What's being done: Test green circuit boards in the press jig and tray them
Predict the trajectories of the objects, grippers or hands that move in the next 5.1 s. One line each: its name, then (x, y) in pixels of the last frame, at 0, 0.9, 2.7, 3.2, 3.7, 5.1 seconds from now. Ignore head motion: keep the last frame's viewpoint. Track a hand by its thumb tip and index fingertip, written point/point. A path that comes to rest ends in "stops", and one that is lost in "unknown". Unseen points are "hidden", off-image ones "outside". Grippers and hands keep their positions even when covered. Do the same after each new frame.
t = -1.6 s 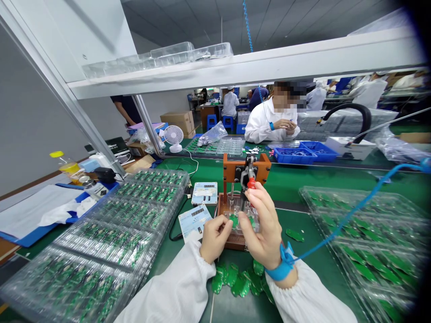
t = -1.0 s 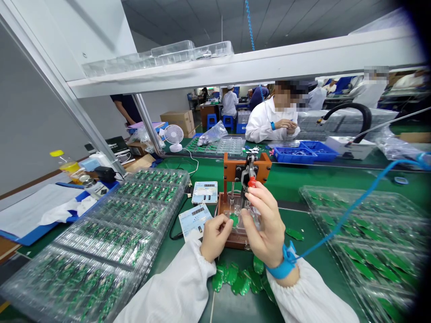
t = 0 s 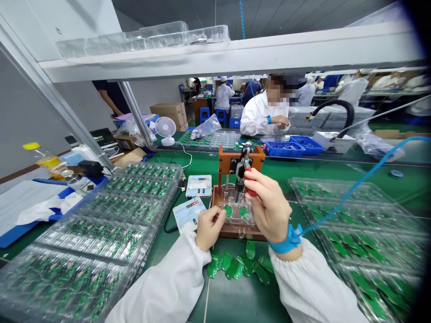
red-handled press lever: (251, 184) (245, 126) stops
green oval circuit board: (228, 211) (229, 212) outside outside hidden hidden
green oval circuit board: (243, 212) (243, 212) outside outside hidden hidden
green oval circuit board: (213, 267) (213, 267) (213, 267) (213, 267) (213, 267) (221, 231)
green oval circuit board: (265, 263) (265, 263) (265, 263) (265, 263) (265, 263) (266, 228)
left hand: (224, 210)/(222, 222) (228, 210)/(229, 201) unknown
right hand: (249, 194)/(244, 181) (260, 195)/(257, 190) outside outside outside (267, 239)/(262, 227)

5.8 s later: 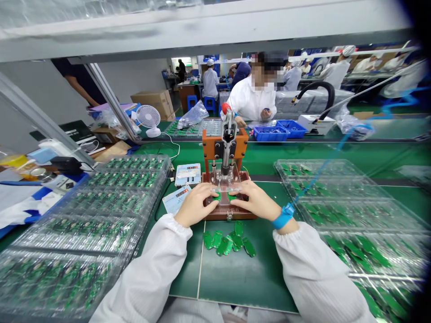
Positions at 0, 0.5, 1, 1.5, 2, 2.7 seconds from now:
red-handled press lever: (226, 108) (225, 109) (221, 128) (225, 157) (229, 163) (231, 162)
left hand: (217, 201)/(219, 198) (217, 215)/(211, 224) (218, 216)/(212, 224) (219, 215)/(213, 222) (187, 207)/(191, 180) (184, 209)/(189, 180)
right hand: (231, 202)/(229, 196) (237, 103)/(233, 110) (235, 129)/(218, 109) (231, 180)/(220, 166) (229, 183)/(226, 164) (228, 184)/(225, 164)

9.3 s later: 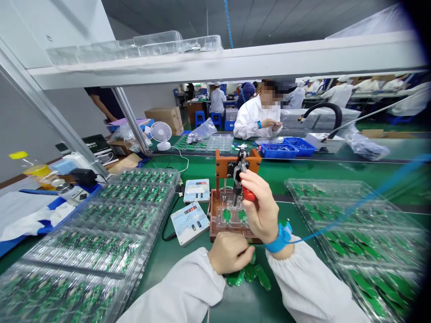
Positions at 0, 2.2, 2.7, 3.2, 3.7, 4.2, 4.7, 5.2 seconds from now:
red-handled press lever: (248, 190) (241, 131) stops
green oval circuit board: (226, 215) (418, 287) outside hidden hidden hidden hidden hidden
green oval circuit board: (242, 215) (425, 293) outside hidden hidden hidden hidden hidden
green oval circuit board: (219, 262) (219, 262) (219, 262) (219, 262) (219, 266) (218, 256) (228, 217) (229, 218)
green oval circuit board: (263, 278) (263, 278) (263, 278) (263, 278) (264, 279) (269, 266) (244, 218) (245, 219)
right hand: (245, 202)/(241, 181) (424, 282)/(410, 275) outside/(430, 275) (386, 270)/(377, 263) (271, 296)/(262, 275) (269, 279)/(265, 263) (242, 224)/(239, 211) (242, 224)/(240, 214)

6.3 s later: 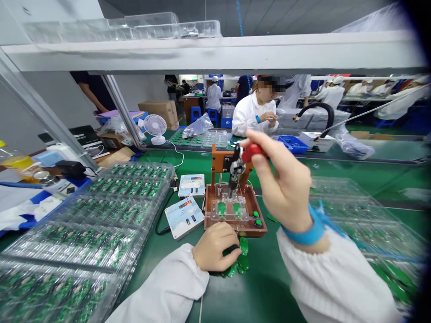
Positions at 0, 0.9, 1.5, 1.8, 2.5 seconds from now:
red-handled press lever: (253, 153) (242, 174) stops
left hand: (240, 248)/(239, 251) (205, 211)/(205, 199) (192, 222)/(196, 191) (189, 219)/(192, 187) (186, 224)/(192, 191)
right hand: (257, 154)/(244, 129) (233, 200)/(238, 183) stops

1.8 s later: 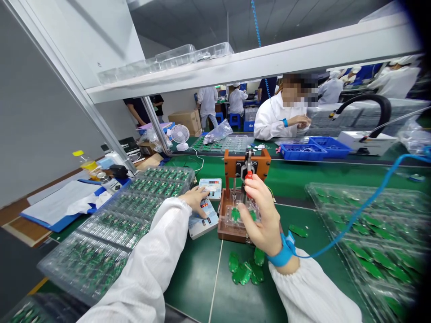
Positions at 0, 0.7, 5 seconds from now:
red-handled press lever: (249, 179) (248, 177) (257, 188)

